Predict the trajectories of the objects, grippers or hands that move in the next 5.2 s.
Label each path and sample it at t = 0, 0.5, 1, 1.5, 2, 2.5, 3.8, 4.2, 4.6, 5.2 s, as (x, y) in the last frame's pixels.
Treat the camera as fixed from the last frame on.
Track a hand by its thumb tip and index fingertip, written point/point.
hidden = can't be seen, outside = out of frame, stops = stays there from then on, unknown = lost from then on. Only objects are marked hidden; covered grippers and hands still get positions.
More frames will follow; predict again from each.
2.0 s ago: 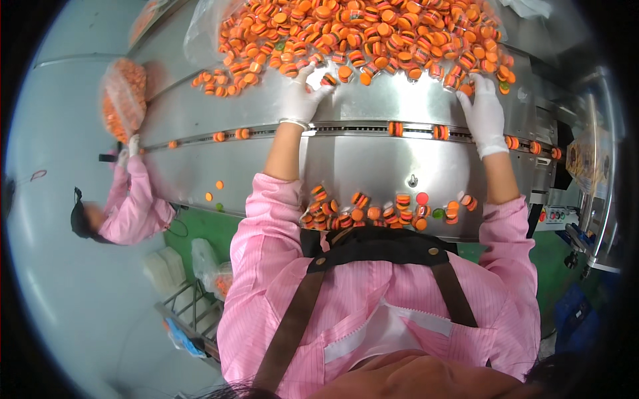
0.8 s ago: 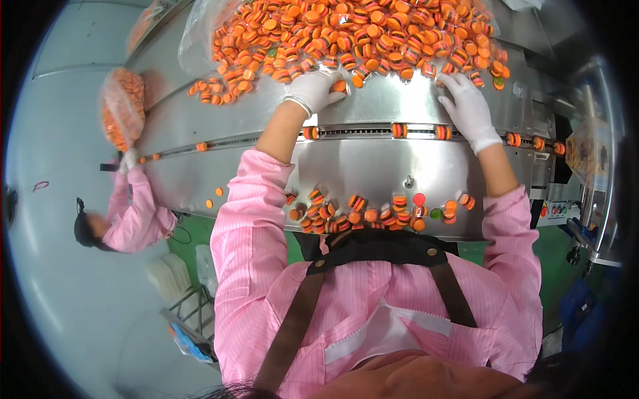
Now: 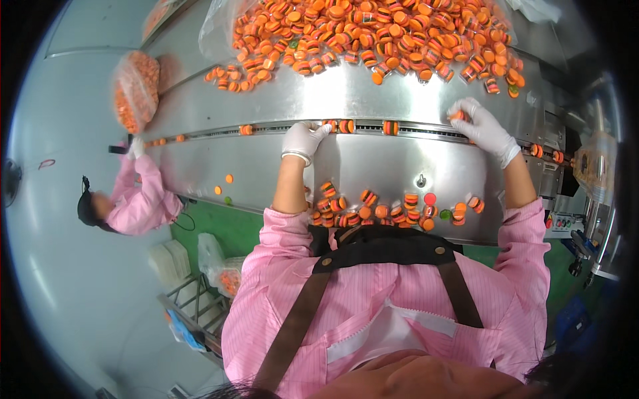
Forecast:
orange burger-shaped candy: (329, 126) (344, 127) (344, 127) (344, 127) hidden hidden hidden hidden hidden hidden
orange burger-shaped candy: (457, 117) (473, 138) hidden hidden hidden hidden hidden hidden hidden hidden
orange burger-shaped candy: hidden (300, 66) (292, 87) (315, 126) (333, 127) (333, 127) hidden hidden hidden hidden
orange burger-shaped candy: hidden hidden (476, 68) (435, 123) (435, 131) (460, 136) (460, 136) hidden hidden hidden
orange burger-shaped candy: hidden hidden (321, 70) (321, 70) (322, 68) (326, 81) (390, 127) (390, 127) (390, 127) hidden
orange burger-shaped candy: hidden hidden hidden hidden hidden (458, 77) (449, 135) (465, 138) hidden hidden
orange burger-shaped candy: hidden hidden hidden hidden hidden hidden (493, 90) (493, 90) (485, 96) (430, 131)
orange burger-shaped candy: hidden hidden hidden hidden hidden hidden hidden hidden (365, 69) (296, 107)
left hand: (326, 124)/(315, 127) (314, 68)/(296, 63) (297, 91)/(295, 83) (316, 135)/(310, 127) (335, 78)/(312, 68) (332, 89)/(321, 83) (383, 80)/(369, 65) (394, 85)/(376, 74) (368, 79)/(356, 78) (299, 112)/(301, 112)
right hand: (459, 122)/(455, 117) (478, 126)/(482, 113) (471, 69)/(478, 54) (431, 128)/(441, 117) (428, 138)/(443, 130) (456, 84)/(462, 68) (454, 126)/(457, 121) (493, 94)/(502, 89) (475, 96)/(484, 91) (433, 137)/(432, 122)

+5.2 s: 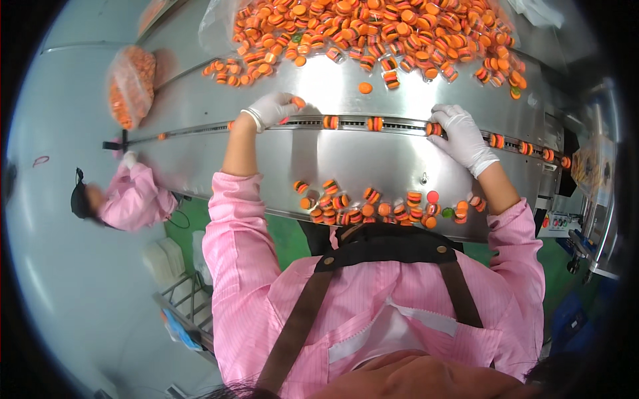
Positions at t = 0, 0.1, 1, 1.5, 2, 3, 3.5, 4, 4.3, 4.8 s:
orange burger-shaped candy: (433, 129) (434, 128) (490, 139) hidden hidden hidden hidden hidden hidden hidden
orange burger-shaped candy: (298, 103) (304, 115) (369, 123) hidden hidden hidden hidden hidden hidden hidden
orange burger-shaped candy: (367, 63) (367, 63) (348, 67) (264, 123) (280, 125) (280, 125) hidden hidden hidden hidden
orange burger-shaped candy: (391, 80) (391, 80) (407, 89) (337, 125) (334, 126) hidden hidden hidden hidden hidden
orange burger-shaped candy: hidden hidden hidden hidden (270, 72) (291, 121) (312, 122) (349, 125) stops
orange burger-shaped candy: hidden hidden hidden hidden hidden (377, 90) (368, 124) (392, 127) stops
left hand: (300, 108)/(301, 108) (303, 118)/(305, 118) (353, 76)/(344, 69) (266, 127)/(258, 128) (268, 79)/(269, 71) (295, 122)/(290, 125) (311, 130)/(294, 132) (351, 66)/(331, 52) (352, 74)/(334, 65) (322, 100)/(321, 100)
right hand: (435, 135)/(435, 120) (430, 130)/(431, 115) (406, 96)/(415, 89) (345, 130)/(342, 120) (343, 129)/(339, 123) (370, 98)/(380, 93) (365, 132)/(379, 122) (432, 132)/(432, 125) (420, 96)/(416, 85) (389, 66)/(386, 61)

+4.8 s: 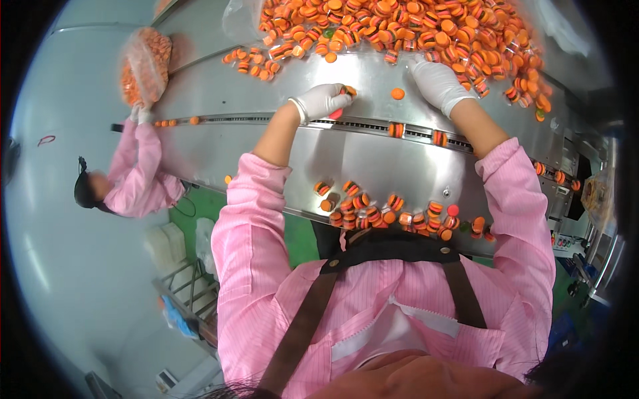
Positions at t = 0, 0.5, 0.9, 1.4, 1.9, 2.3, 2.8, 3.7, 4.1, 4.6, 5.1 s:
orange burger-shaped candy: (347, 92) (361, 125) (379, 129) (379, 129) hidden hidden hidden hidden hidden hidden hidden
orange burger-shaped candy: hidden (411, 135) (434, 137) (434, 137) (434, 137) (434, 137) (434, 137) hidden hidden hidden hidden
orange burger-shaped candy: hidden hidden hidden (381, 40) (395, 123) (405, 132) (405, 132) hidden hidden hidden hidden
orange burger-shaped candy: hidden hidden hidden (438, 75) (449, 121) hidden hidden hidden hidden hidden hidden
orange burger-shaped candy: hidden hidden hidden hidden (422, 99) (422, 99) (412, 98) (427, 137) (427, 137) hidden hidden
orange burger-shaped candy: hidden hidden hidden hidden hidden hidden hidden (496, 96) (493, 103) (453, 134) (468, 142)
orange burger-shaped candy: hidden hidden hidden hidden hidden hidden hidden hidden hidden (364, 114) (361, 146)
left hand: (349, 100)/(347, 100) (359, 122)/(344, 120) (369, 41)/(366, 36) (390, 46)/(377, 33) (392, 131)/(395, 117) (403, 127)/(407, 101) (413, 107)/(408, 92) (449, 94)/(435, 68) (430, 82)/(422, 70) (363, 117)/(368, 101) (358, 149)/(366, 136)
right hand: (420, 72)/(416, 66) (420, 138)/(415, 134) (444, 120)/(447, 107) (445, 68)/(453, 59) (445, 121)/(442, 109) (454, 146)/(454, 143) (455, 86)/(458, 76) (472, 141)/(478, 131) (487, 101)/(494, 98) (450, 137)/(457, 131) (465, 150)/(473, 140)

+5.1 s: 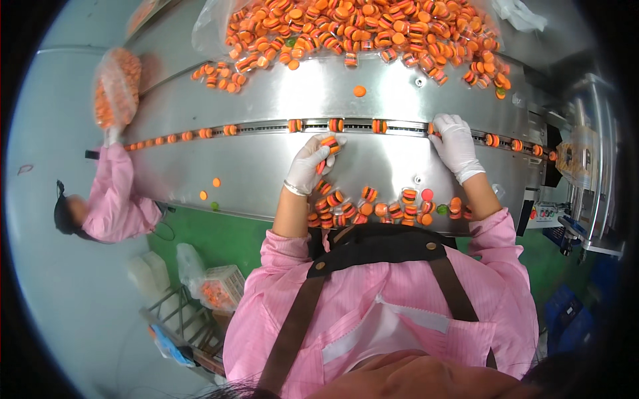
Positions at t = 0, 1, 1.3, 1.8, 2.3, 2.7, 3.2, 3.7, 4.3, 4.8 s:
orange burger-shaped candy: (329, 145) (329, 133) (329, 97) (330, 86) (330, 76) (282, 137) (297, 157) stops
orange burger-shaped candy: hidden (437, 104) (442, 115) (405, 164) (401, 165) (395, 167) hidden hidden hidden hidden
burger candy with red and green layers: hidden hidden hidden hidden hidden (285, 157) (279, 164) (343, 164) (345, 170) (345, 172)
left hand: (327, 148)/(333, 135) (334, 127)/(329, 129) (342, 94)/(334, 87) (353, 83)/(344, 70) (334, 80)/(334, 73) (284, 137)/(286, 129) (268, 145)/(283, 146) (328, 155)/(340, 147) (325, 159)/(336, 144) (330, 161)/(336, 146)
right hand: (431, 137)/(438, 127) (438, 108)/(439, 98) (445, 115)/(440, 108) (403, 172)/(401, 165) (399, 174)/(396, 166) (396, 174)/(392, 163) (379, 169)/(381, 153) (339, 176)/(347, 163) (347, 177)/(343, 169) (347, 177)/(349, 169)

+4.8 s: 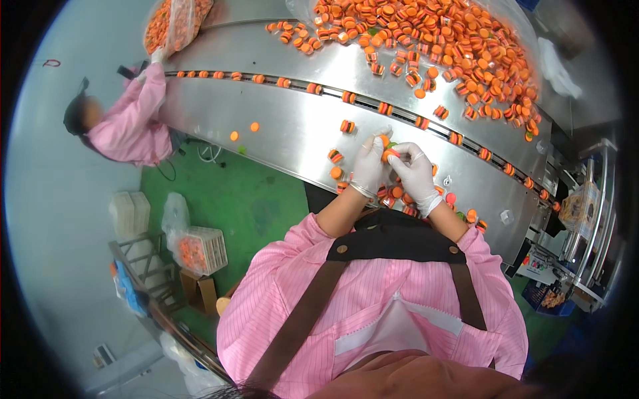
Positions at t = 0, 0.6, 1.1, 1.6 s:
burger candy with red and green layers: (388, 153) (393, 163) (441, 168) (438, 163)
left hand: (380, 137)/(388, 128) (385, 158)/(387, 155) (218, 131)/(206, 129) (221, 135)/(217, 133)
right hand: (389, 158)/(392, 152) (393, 165)/(395, 152) (442, 169)/(435, 156) (442, 164)/(435, 151)

